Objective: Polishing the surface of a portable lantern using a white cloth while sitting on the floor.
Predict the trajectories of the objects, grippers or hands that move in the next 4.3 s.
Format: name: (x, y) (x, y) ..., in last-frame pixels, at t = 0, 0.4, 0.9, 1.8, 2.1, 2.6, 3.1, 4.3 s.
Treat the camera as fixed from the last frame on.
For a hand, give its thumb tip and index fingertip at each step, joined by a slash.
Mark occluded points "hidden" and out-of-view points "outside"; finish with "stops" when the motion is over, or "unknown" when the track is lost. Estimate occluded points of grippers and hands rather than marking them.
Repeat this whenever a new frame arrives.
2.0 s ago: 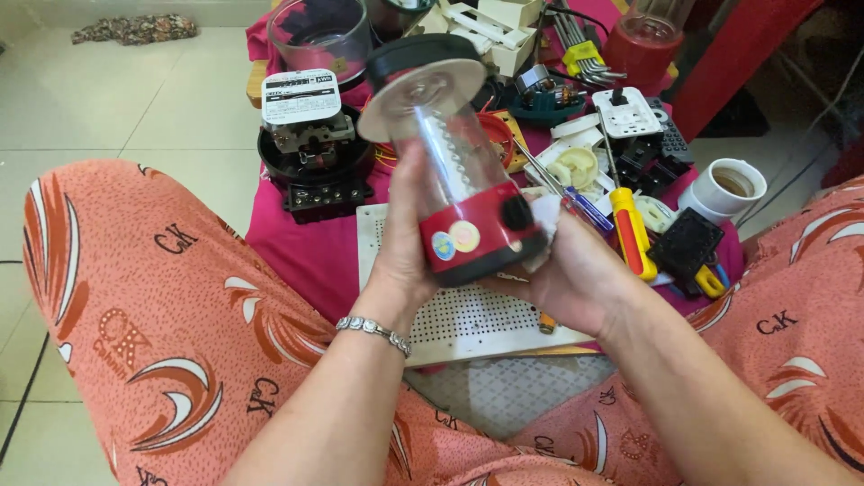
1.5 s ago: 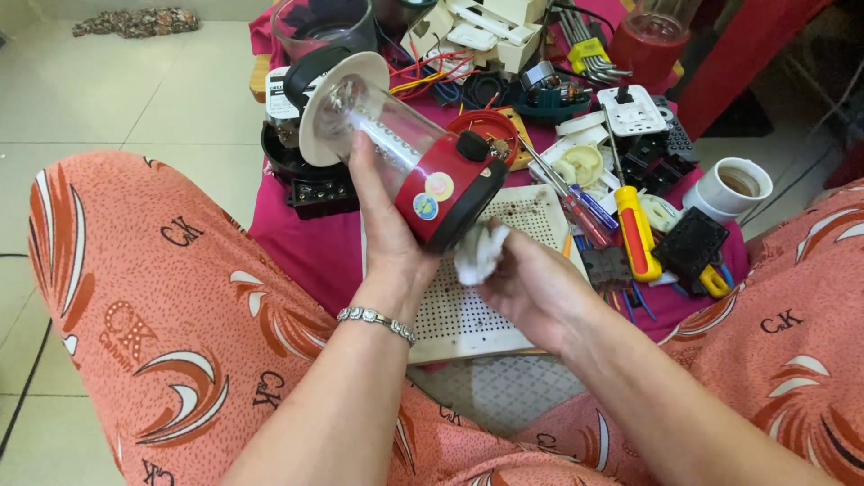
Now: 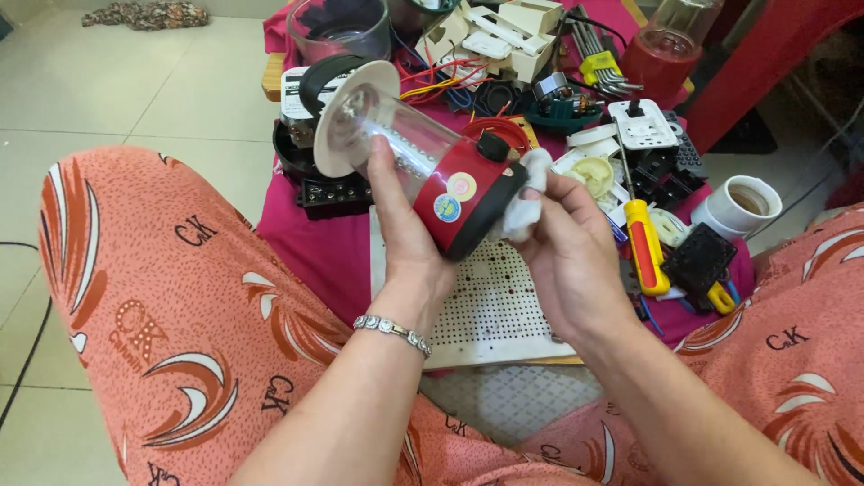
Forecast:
red portable lantern: (416, 155) (413, 154) (410, 152) (468, 153) (505, 155) (509, 159) (508, 159) (487, 179)
white cloth: (525, 200) (504, 220) (482, 245) (562, 186) (583, 173) (550, 114) (551, 122) (525, 137)
left hand: (372, 121)/(415, 134) (368, 147)/(400, 127) (366, 147)/(414, 130) (412, 134)/(479, 142) (469, 145)/(502, 147) (497, 163)/(482, 115) (504, 168)/(491, 111) (538, 222)/(504, 150)
right hand: (527, 192)/(531, 178) (522, 209)/(513, 188) (501, 231)/(478, 213) (588, 181)/(579, 162) (583, 164)/(571, 149) (551, 101)/(537, 79) (560, 105)/(550, 90) (531, 116)/(539, 119)

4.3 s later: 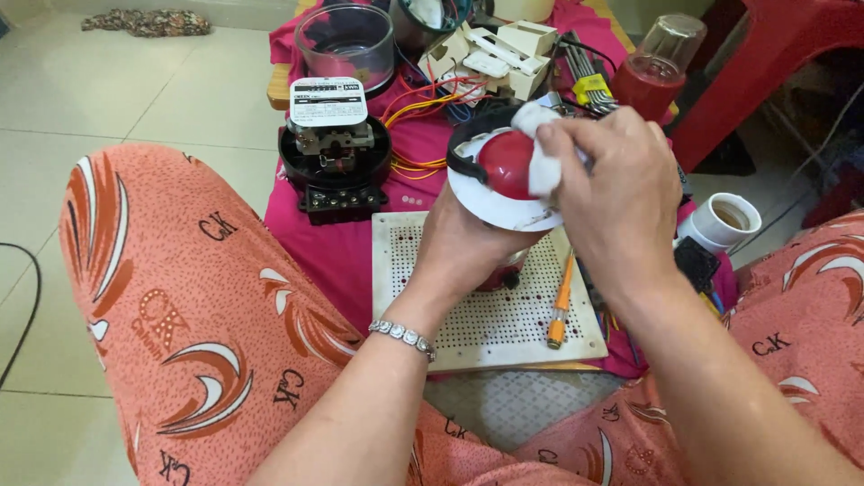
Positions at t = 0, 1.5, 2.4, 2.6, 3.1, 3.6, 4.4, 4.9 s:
red portable lantern: (502, 189) (494, 195) (490, 188) (502, 185) (511, 192) (523, 192) (485, 170) (494, 178)
white cloth: (541, 151) (495, 192) (501, 161) (525, 138) (556, 194) (673, 154) (527, 191) (548, 129)
left hand: (552, 232)/(519, 162) (541, 237)/(526, 172) (546, 233)/(522, 167) (550, 232)/(525, 165) (543, 224)/(531, 154) (542, 236)/(499, 149) (514, 212)/(472, 148) (530, 223)/(479, 143)
right hand: (548, 131)/(555, 134) (488, 142)/(497, 144) (496, 128)/(504, 134) (526, 113)/(532, 129) (547, 186)/(555, 179) (712, 137)/(689, 141) (537, 195)/(535, 171) (557, 126)/(544, 122)

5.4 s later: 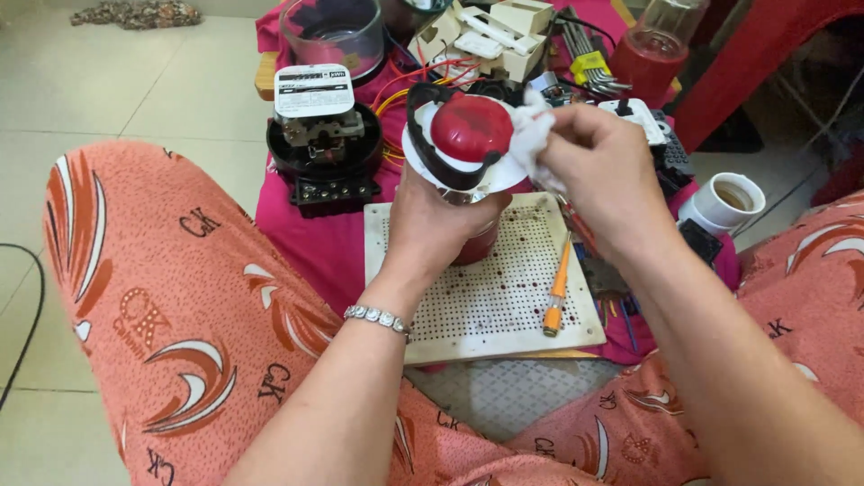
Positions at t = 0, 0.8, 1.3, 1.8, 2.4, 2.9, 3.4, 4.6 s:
red portable lantern: (468, 162) (466, 159) (473, 162) (494, 165) (512, 193) (516, 191) (516, 192) (504, 179)
white cloth: (533, 139) (533, 124) (521, 104) (546, 184) (559, 116) (607, 179) (569, 116) (565, 149)
left hand: (506, 201)/(453, 129) (513, 194)/(463, 137) (501, 207)/(476, 141) (512, 222)/(506, 154) (565, 239)/(531, 149) (556, 243)/(530, 157) (560, 244)/(530, 152) (566, 215)/(501, 125)
right hand: (538, 140)/(531, 138) (540, 131)/(516, 113) (541, 123)/(524, 123) (547, 184)/(560, 132) (556, 134)/(540, 127) (599, 163)/(592, 175) (552, 131)/(538, 142) (565, 143)/(555, 169)

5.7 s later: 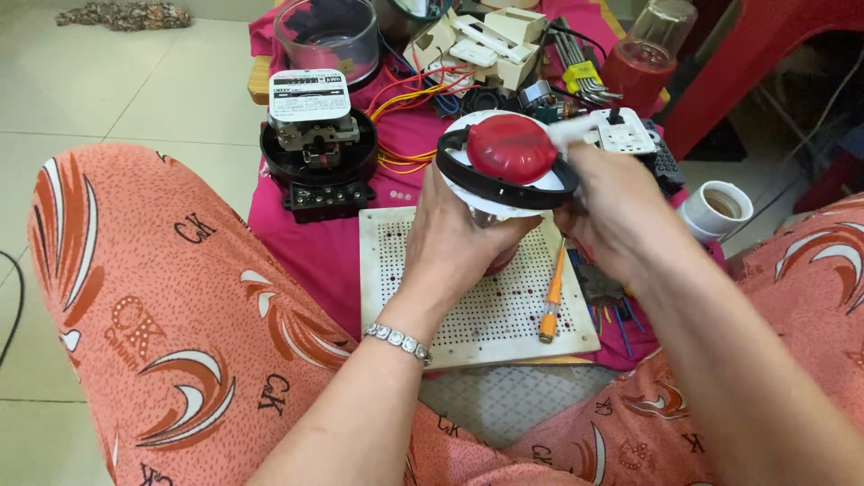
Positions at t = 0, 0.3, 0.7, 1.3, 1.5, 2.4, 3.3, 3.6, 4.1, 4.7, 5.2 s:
red portable lantern: (505, 178) (502, 179) (507, 183) (503, 175) (502, 181) (499, 172) (494, 172) (496, 174) (495, 173) (485, 161) (492, 164)
white cloth: (571, 132) (576, 161) (529, 99) (571, 126) (549, 104) (564, 149) (547, 205) (544, 122) (566, 196) (546, 149) (550, 177)
left hand: (547, 218)/(469, 151) (542, 213)/(468, 145) (539, 225)/(474, 144) (530, 218)/(455, 154) (534, 222)/(461, 144) (536, 212)/(480, 143) (517, 209)/(460, 153) (532, 208)/(461, 143) (526, 212)/(454, 144) (524, 199)/(447, 138) (524, 208)/(447, 145)
right hand: (565, 139)/(550, 157) (570, 147)/(556, 175) (539, 109)/(525, 134) (564, 126)/(546, 156) (552, 119)/(532, 133) (547, 125)/(547, 164) (548, 151)/(531, 186) (539, 125)/(538, 161) (559, 143)/(546, 169) (529, 115)/(528, 146) (545, 127)/(535, 158)

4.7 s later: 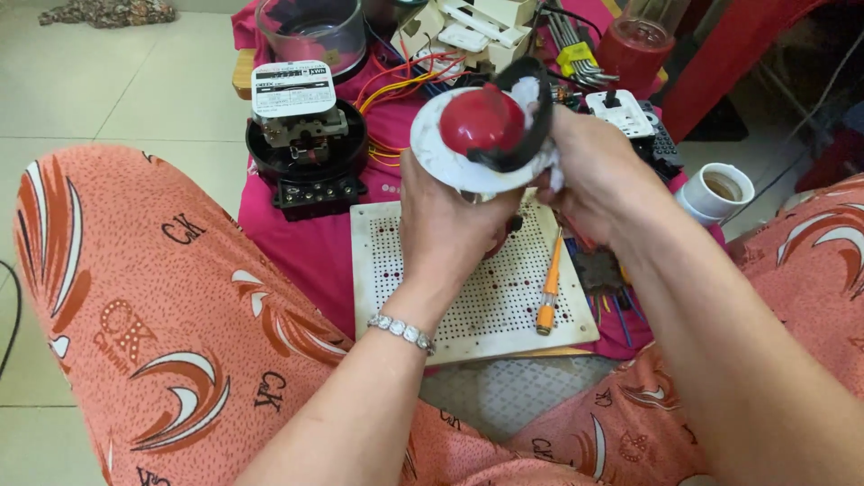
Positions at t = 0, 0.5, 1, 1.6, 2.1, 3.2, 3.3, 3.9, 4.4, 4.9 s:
red portable lantern: (481, 149) (488, 152) (472, 143) (493, 157) (485, 162) (453, 181) (465, 185) (466, 171) (444, 170) (439, 157)
white cloth: (543, 135) (547, 164) (481, 232) (581, 177) (586, 127) (488, 180) (470, 159) (494, 122) (548, 203) (523, 281)
left hand: (521, 186)/(441, 125) (521, 196)/(442, 133) (474, 184)/(425, 132) (536, 185)/(470, 118) (532, 190)/(476, 123) (415, 98)/(440, 144) (426, 109)/(448, 153) (399, 125)/(456, 128) (375, 125)/(443, 140) (409, 115)/(402, 122)
right hand: (524, 101)/(524, 133) (541, 112)/(531, 145) (494, 202)/(477, 224) (604, 155)/(591, 147) (592, 141)/(605, 99) (474, 199)/(467, 174) (486, 183)/(477, 160) (501, 144)/(494, 128) (540, 168)/(524, 186) (507, 222)/(519, 243)

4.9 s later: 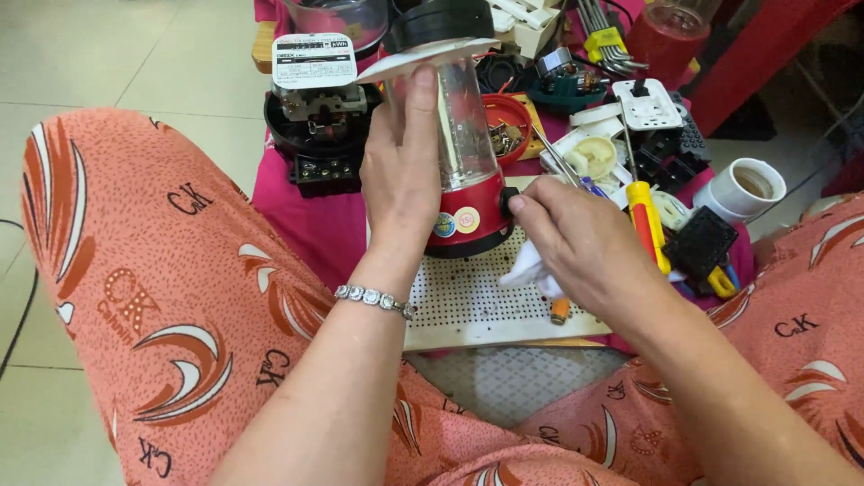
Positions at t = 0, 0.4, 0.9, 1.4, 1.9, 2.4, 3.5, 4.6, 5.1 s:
red portable lantern: (452, 135) (459, 136) (431, 129) (448, 136) (460, 109) (457, 106) (457, 111) (472, 125) (452, 121)
white cloth: (532, 269) (528, 275) (548, 255) (536, 279) (548, 265) (545, 263) (544, 259) (531, 257) (540, 255)
left hand: (423, 86)/(415, 98) (451, 98)/(428, 96) (360, 86)/(421, 98) (388, 84)/(431, 106) (404, 96)/(460, 96) (401, 83)/(442, 67) (401, 90)/(448, 86) (453, 104)/(450, 90) (420, 100)/(432, 78)
right hand: (519, 206)/(530, 229) (528, 205)/(523, 246) (546, 174)/(543, 213) (496, 250)/(522, 187) (554, 185)/(523, 159) (531, 191)/(526, 160) (535, 190)/(550, 217) (535, 189)/(544, 217) (558, 170)/(540, 222)

